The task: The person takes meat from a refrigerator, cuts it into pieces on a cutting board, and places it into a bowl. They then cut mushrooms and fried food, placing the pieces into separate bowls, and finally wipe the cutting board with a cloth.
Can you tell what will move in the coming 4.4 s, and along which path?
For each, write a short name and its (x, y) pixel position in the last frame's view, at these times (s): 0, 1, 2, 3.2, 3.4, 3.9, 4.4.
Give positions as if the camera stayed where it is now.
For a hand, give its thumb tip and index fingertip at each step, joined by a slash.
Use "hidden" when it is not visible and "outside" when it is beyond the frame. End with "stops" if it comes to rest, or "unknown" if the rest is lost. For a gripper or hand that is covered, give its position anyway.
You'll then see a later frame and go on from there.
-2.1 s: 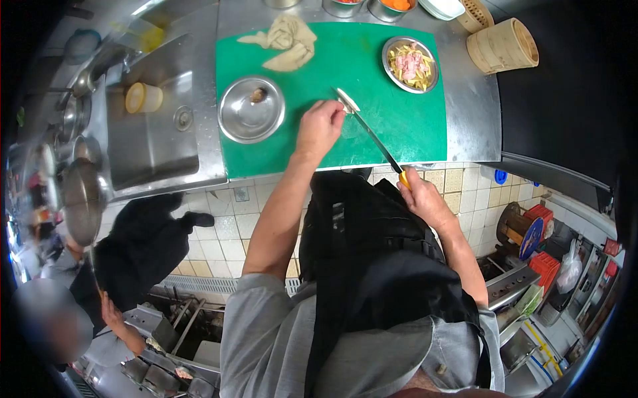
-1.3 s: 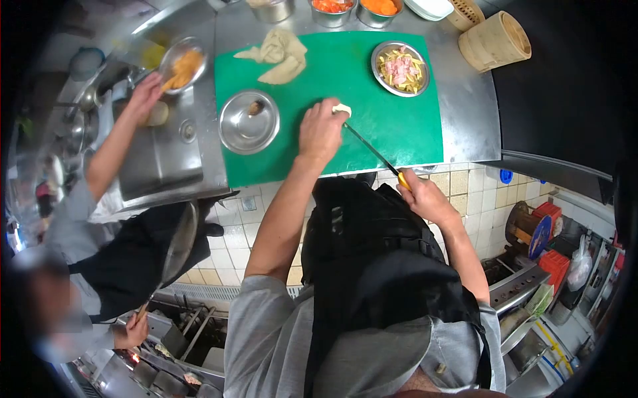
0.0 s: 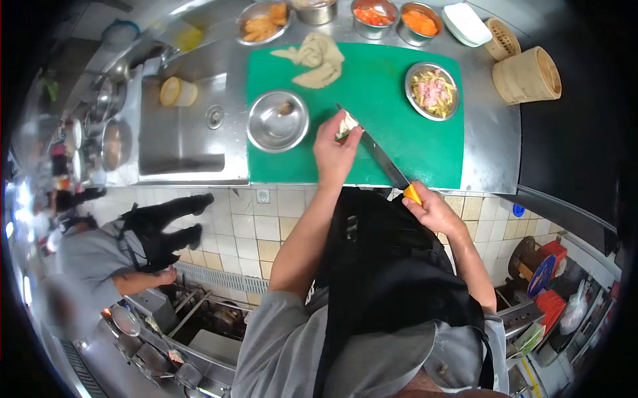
chef's knife with yellow handle: (385, 163) (394, 168) (398, 160) (401, 174) (402, 175) (403, 177) (404, 183)
white mushroom slices: (346, 125) hidden (288, 122) stops
dark brown shiitake mushroom: (285, 108) hidden (371, 135) (377, 137) (377, 138) (381, 139) (382, 140)
left hand: (358, 130)/(344, 112) (291, 118)/(287, 110) (378, 138)/(374, 128) (368, 136)/(372, 132) (368, 137)/(371, 133) (374, 147)/(377, 140) (375, 143)/(377, 139)
right hand: (404, 201)/(408, 188) (406, 214)/(412, 206) (409, 203)/(416, 197) (415, 216)/(424, 209) (413, 218)/(422, 212) (413, 218)/(422, 214) (414, 225)/(422, 217)

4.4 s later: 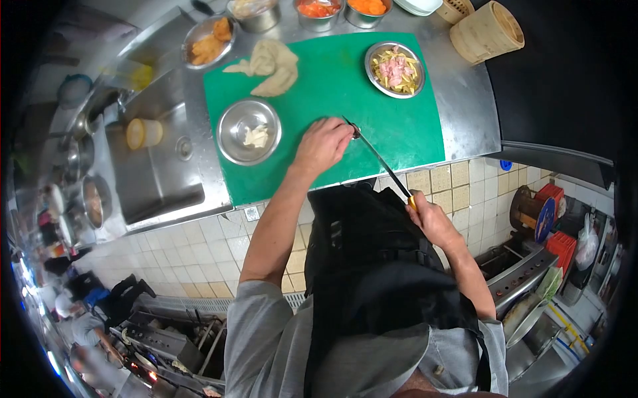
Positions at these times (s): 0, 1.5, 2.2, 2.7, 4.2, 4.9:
chef's knife with yellow handle: (388, 169) (392, 181) (387, 177) (406, 164) (414, 160) (371, 153)
dark brown shiitake mushroom: (355, 131) (359, 135) (358, 129) (368, 124) (256, 127) (256, 127)
left hand: (348, 137)/(350, 132) (347, 136)/(348, 132) (350, 134)/(350, 130) (366, 140)/(360, 117) (365, 137)/(362, 122) (283, 122)/(272, 112)
right hand: (408, 208)/(414, 199) (410, 218)/(417, 212) (405, 212)/(414, 208) (420, 205)/(427, 198) (424, 200)/(426, 196) (405, 189)/(404, 175)

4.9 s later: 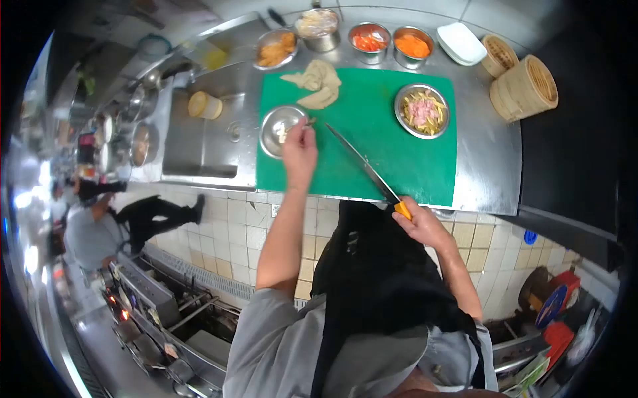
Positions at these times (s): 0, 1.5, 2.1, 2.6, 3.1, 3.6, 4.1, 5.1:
chef's knife with yellow handle: (376, 177) (188, 184) (182, 145) (163, 143) (164, 136) (166, 138) (172, 142) (162, 164)
left hand: (311, 131)/(305, 121) (74, 195)/(74, 193) (64, 171)/(62, 170) (71, 137)/(66, 133) (72, 123)/(67, 121) (71, 107)/(71, 107) (75, 104)/(75, 104) (71, 151)/(71, 146)
right hand: (396, 217)/(400, 204) (200, 202)/(202, 190) (191, 161)/(195, 154) (164, 160)/(166, 160) (164, 155)/(165, 156) (163, 158)/(165, 160) (168, 162)/(170, 164) (157, 184)/(163, 186)

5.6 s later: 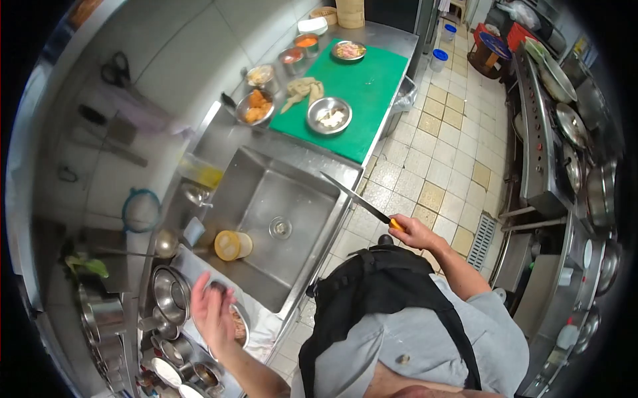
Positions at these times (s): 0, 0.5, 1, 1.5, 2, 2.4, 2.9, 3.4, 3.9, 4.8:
chef's knife with yellow handle: (367, 206) (405, 159) (402, 123) (351, 112) (352, 109) (359, 111) (360, 112) (356, 113) (359, 115) (369, 117)
dark brown shiitake mushroom: (216, 290) (317, 151) (330, 101) (325, 119) (329, 119) (330, 121) (330, 123) (330, 124) (330, 126) (336, 123)
left hand: (216, 293)/(206, 273) (317, 149)/(312, 149) (338, 101)/(335, 103) (315, 124)/(310, 124) (329, 118)/(326, 118) (328, 121)/(326, 120) (329, 122)/(328, 122) (330, 123)/(328, 121) (330, 124)/(327, 123) (331, 119)/(328, 111)
right hand: (391, 232)/(389, 222) (426, 185)/(426, 177) (419, 147)/(418, 140) (377, 119)/(373, 114) (376, 107)/(368, 103) (384, 109)/(377, 106) (389, 110)/(381, 106) (384, 111)/(377, 107) (387, 115)/(379, 108) (398, 114)/(395, 108)

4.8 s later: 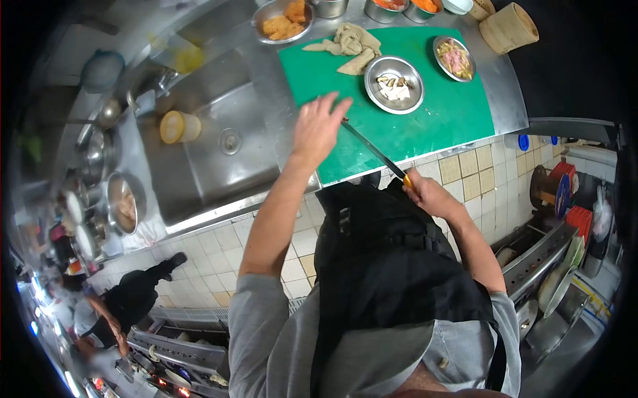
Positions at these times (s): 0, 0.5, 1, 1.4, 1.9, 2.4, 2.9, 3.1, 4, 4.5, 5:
chef's knife with yellow handle: (380, 155) (413, 167) (377, 153) (391, 154) (441, 145) (435, 133) (463, 141) (449, 123) (427, 87) stops
steel bowl for mushrooms: (394, 85) (394, 85) (394, 85) (394, 85) (394, 85) (394, 85) (394, 85) (394, 85) (390, 91) (392, 143) (343, 245)
steel bowl of meat and yellow vegetable strips: (454, 59) (454, 59) (454, 59) (454, 59) (454, 59) (454, 59) (454, 59) (454, 59) (460, 63) (394, 137) (343, 240)
dark brown shiitake mushroom: (344, 120) (339, 118) (338, 119) (351, 108) (392, 84) (392, 84) (392, 84) (392, 84) (386, 90) hidden hidden
left hand: (337, 118)/(341, 107) (337, 126)/(344, 117) (347, 125)/(338, 109) (366, 108)/(357, 95) (384, 77)/(383, 71) (424, 137)/(429, 111) (398, 95)/(400, 82) (391, 97)/(390, 85) (380, 105)/(368, 92) (376, 155)/(356, 129) (349, 261)/(325, 248)
right hand: (406, 189)/(412, 180) (435, 202)/(437, 191) (394, 182)/(398, 178) (409, 183)/(412, 178) (448, 184)/(448, 183) (457, 173)/(461, 150) (476, 184)/(482, 166) (463, 160)/(468, 142) (473, 81)/(471, 78) (423, 140)/(416, 129) (387, 202)/(366, 164)

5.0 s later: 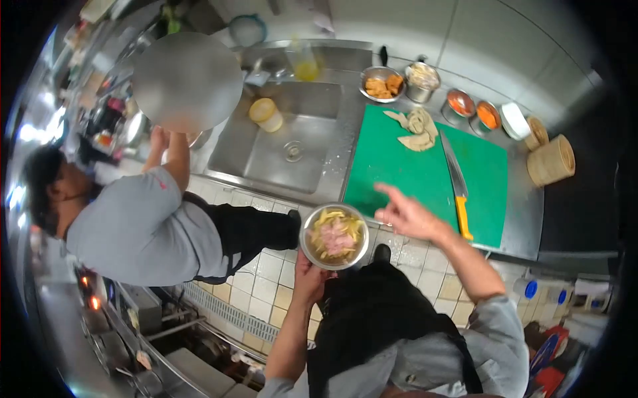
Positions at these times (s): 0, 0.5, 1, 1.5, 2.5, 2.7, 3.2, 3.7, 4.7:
steel bowl for mushrooms: (333, 241) (286, 294) (289, 346) (248, 376) (161, 359) (159, 363) (150, 359) (141, 357) (128, 356)
steel bowl of meat and yellow vegetable strips: (335, 237) (284, 291) (285, 344) (244, 375) (158, 358) (156, 363) (148, 359) (140, 356) (128, 356)
left hand: (329, 256)/(318, 237) (285, 315)/(270, 302) (302, 359)/(288, 358) (259, 385)/(250, 384) (168, 367)/(165, 367) (165, 369)/(163, 370) (154, 364)/(152, 365) (146, 361)/(145, 361) (132, 349)/(127, 347)
right hand: (381, 214)/(380, 186) (391, 131)/(387, 110) (362, 144)/(354, 130) (313, 262)/(305, 255) (212, 302)/(213, 302) (192, 303)/(193, 303) (180, 314)/(181, 314) (180, 329)/(181, 326) (187, 342)/(189, 338)

